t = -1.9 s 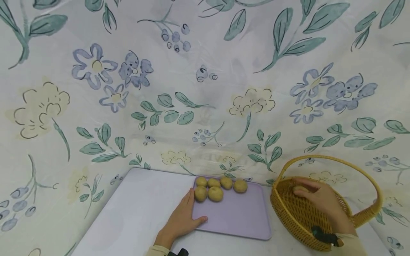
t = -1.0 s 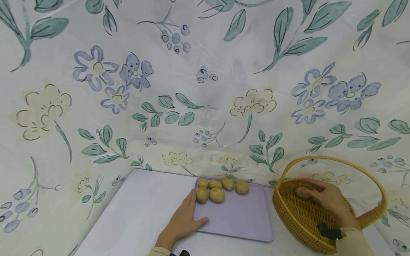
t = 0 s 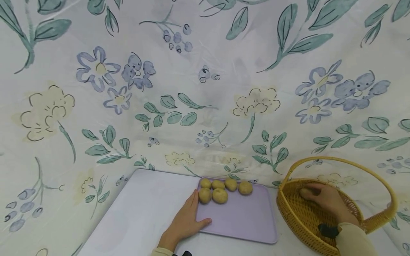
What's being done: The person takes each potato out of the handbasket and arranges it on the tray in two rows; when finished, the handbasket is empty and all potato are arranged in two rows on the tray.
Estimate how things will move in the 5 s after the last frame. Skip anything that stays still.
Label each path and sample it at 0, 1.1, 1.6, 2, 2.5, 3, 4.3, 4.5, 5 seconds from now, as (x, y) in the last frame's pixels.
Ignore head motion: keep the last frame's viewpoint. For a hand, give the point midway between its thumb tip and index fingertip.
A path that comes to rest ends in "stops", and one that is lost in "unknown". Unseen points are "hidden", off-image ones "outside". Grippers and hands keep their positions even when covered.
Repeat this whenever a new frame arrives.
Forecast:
yellow-brown potato: (306, 193) (305, 194) (304, 192) (307, 190) (305, 188) (297, 188) (266, 186) (262, 187) (254, 190)
right hand: (300, 191) (298, 193) (297, 192) (301, 189) (299, 188) (291, 187) (260, 187) (256, 187) (247, 191)

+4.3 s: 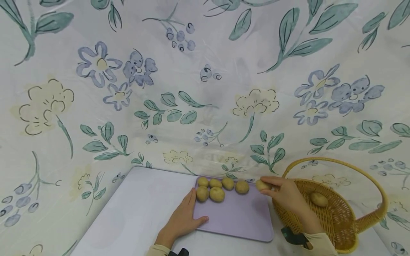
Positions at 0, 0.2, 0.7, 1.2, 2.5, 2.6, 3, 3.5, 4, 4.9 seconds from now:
yellow-brown potato: (263, 185) (260, 186) (251, 189) (244, 190) (233, 193) (234, 193) (232, 195) stops
right hand: (257, 186) (253, 186) (244, 190) (238, 191) (228, 194) (227, 195) (226, 196) stops

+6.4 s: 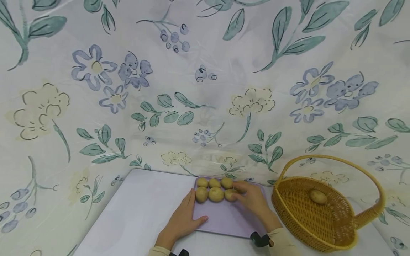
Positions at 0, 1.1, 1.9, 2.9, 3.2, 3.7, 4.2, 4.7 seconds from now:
right hand: (228, 191) (257, 190) (291, 190) (306, 192) stops

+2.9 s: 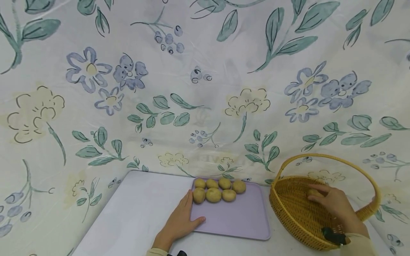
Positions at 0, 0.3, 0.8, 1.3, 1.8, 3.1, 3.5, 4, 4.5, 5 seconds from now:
yellow-brown potato: (315, 195) (315, 195) (315, 194) (314, 195) (314, 195) (313, 196) (311, 196) (310, 191) (307, 189) (299, 186)
right hand: (303, 191) (305, 192) (307, 194) (307, 194) (306, 193) (305, 193) (303, 193) (302, 189) (300, 189) (293, 185)

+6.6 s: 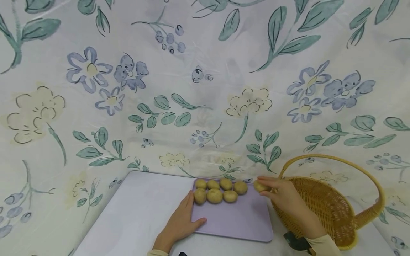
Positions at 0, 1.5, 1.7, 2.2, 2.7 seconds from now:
yellow-brown potato: (261, 186) (244, 195) (245, 195) (244, 197) (244, 199)
right hand: (255, 188) (239, 197) (238, 198) stops

